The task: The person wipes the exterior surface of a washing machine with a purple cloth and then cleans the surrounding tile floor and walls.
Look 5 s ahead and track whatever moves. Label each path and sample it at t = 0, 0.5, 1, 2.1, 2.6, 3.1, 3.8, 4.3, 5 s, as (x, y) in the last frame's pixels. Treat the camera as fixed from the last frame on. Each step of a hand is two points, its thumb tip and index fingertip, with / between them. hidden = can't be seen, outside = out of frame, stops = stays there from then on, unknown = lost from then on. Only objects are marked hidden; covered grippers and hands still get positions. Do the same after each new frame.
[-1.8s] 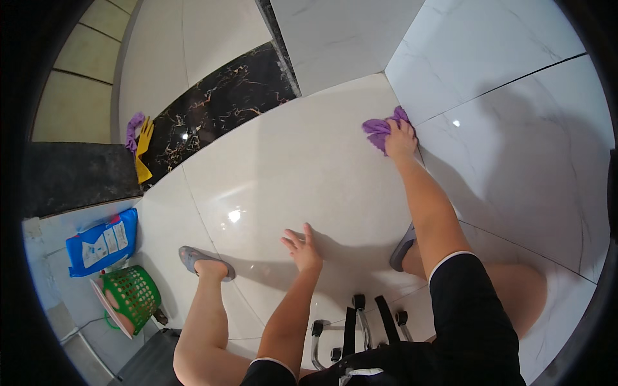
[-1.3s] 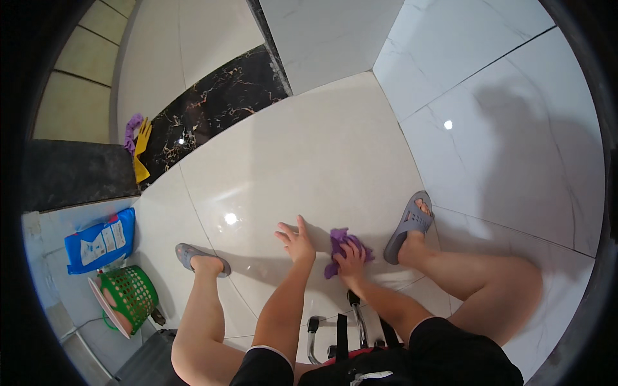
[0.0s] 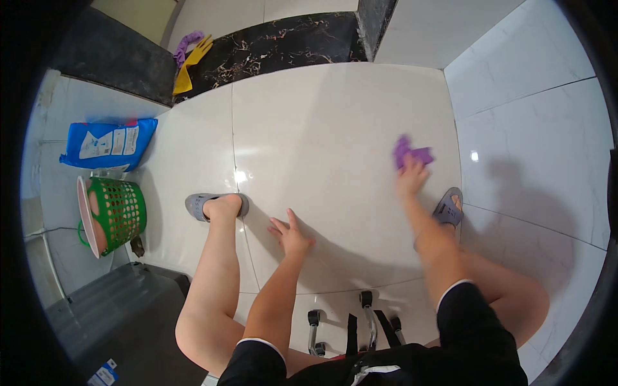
purple cleaning cloth: (411, 155) (370, 194) (331, 240) (339, 231) (327, 224) (342, 189) (393, 146) (298, 281) (259, 225)
left hand: (314, 242)/(289, 210) (315, 240)/(293, 208) (301, 239)/(286, 209) (290, 264)/(266, 233) (291, 261)/(269, 230) (289, 264)/(264, 231) (288, 267)/(262, 236) (271, 281)/(253, 266) (279, 283)/(264, 270)
right hand: (403, 172)/(408, 158) (373, 199)/(370, 191) (333, 257)/(327, 251) (341, 233)/(341, 231) (330, 241)/(326, 227) (343, 199)/(347, 179) (378, 150)/(385, 138) (310, 288)/(299, 287) (271, 238)/(260, 233)

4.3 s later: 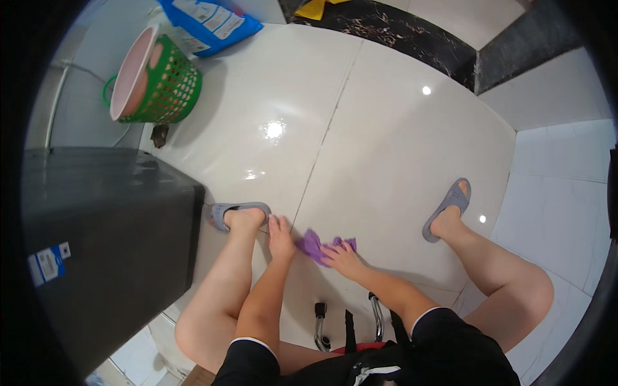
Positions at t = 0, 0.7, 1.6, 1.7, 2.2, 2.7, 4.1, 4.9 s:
purple cleaning cloth: (324, 248) (313, 176) (285, 224) (303, 230) (273, 144) (311, 243) (316, 282) (329, 296)
left hand: (294, 237)/(284, 214) (297, 244)/(289, 224) (305, 252)/(294, 238) (309, 258)/(303, 248) (259, 231)/(249, 227) (259, 245)/(251, 241) (270, 257)/(261, 251) unknown
right hand: (333, 260)/(323, 254) (319, 194)/(310, 184) (295, 236)/(281, 229) (314, 240)/(301, 234) (275, 167)/(266, 153) (317, 247)/(310, 245) (323, 289)/(315, 290) (333, 294)/(325, 294)

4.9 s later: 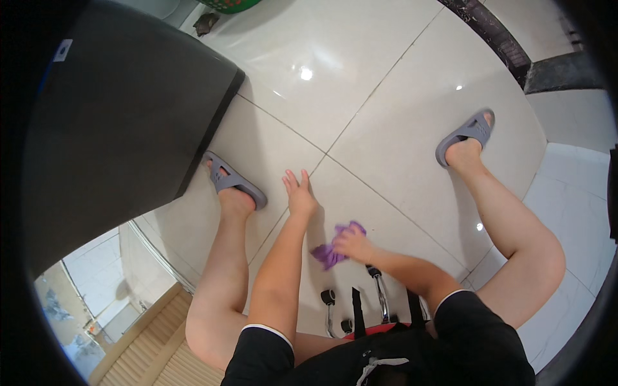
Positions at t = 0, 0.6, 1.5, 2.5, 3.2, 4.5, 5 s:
purple cleaning cloth: (339, 245) (356, 237) (364, 229) (462, 173) (446, 157) (435, 287) (374, 265)
right hand: (344, 243)/(336, 242) (361, 248)/(353, 238) (366, 228)/(359, 227) (455, 187)/(456, 171) (445, 167)/(445, 152) (472, 278)/(477, 252) (418, 259)/(403, 255)

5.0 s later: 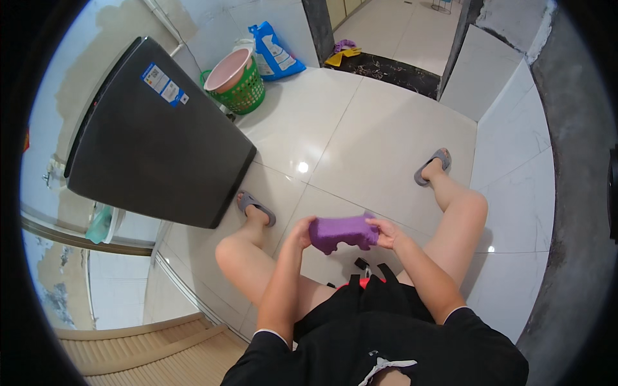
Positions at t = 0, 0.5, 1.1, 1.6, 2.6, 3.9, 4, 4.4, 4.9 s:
purple cleaning cloth: (343, 232) (349, 173) (353, 205) (348, 233) (369, 243) (338, 220) (338, 220) stops
left hand: (315, 214)/(327, 218) (307, 186)/(304, 188) (321, 208)/(312, 208) (342, 249)/(337, 235) (362, 256)/(360, 243) (335, 229)/(325, 220) stops
right hand: (369, 215)/(360, 218) (385, 175)/(383, 177) (388, 199)/(392, 197) (360, 242)/(356, 230) (381, 244)/(385, 230) (347, 229)/(349, 215) (347, 229)/(349, 215) (348, 235)/(350, 219) (347, 236)/(351, 223)

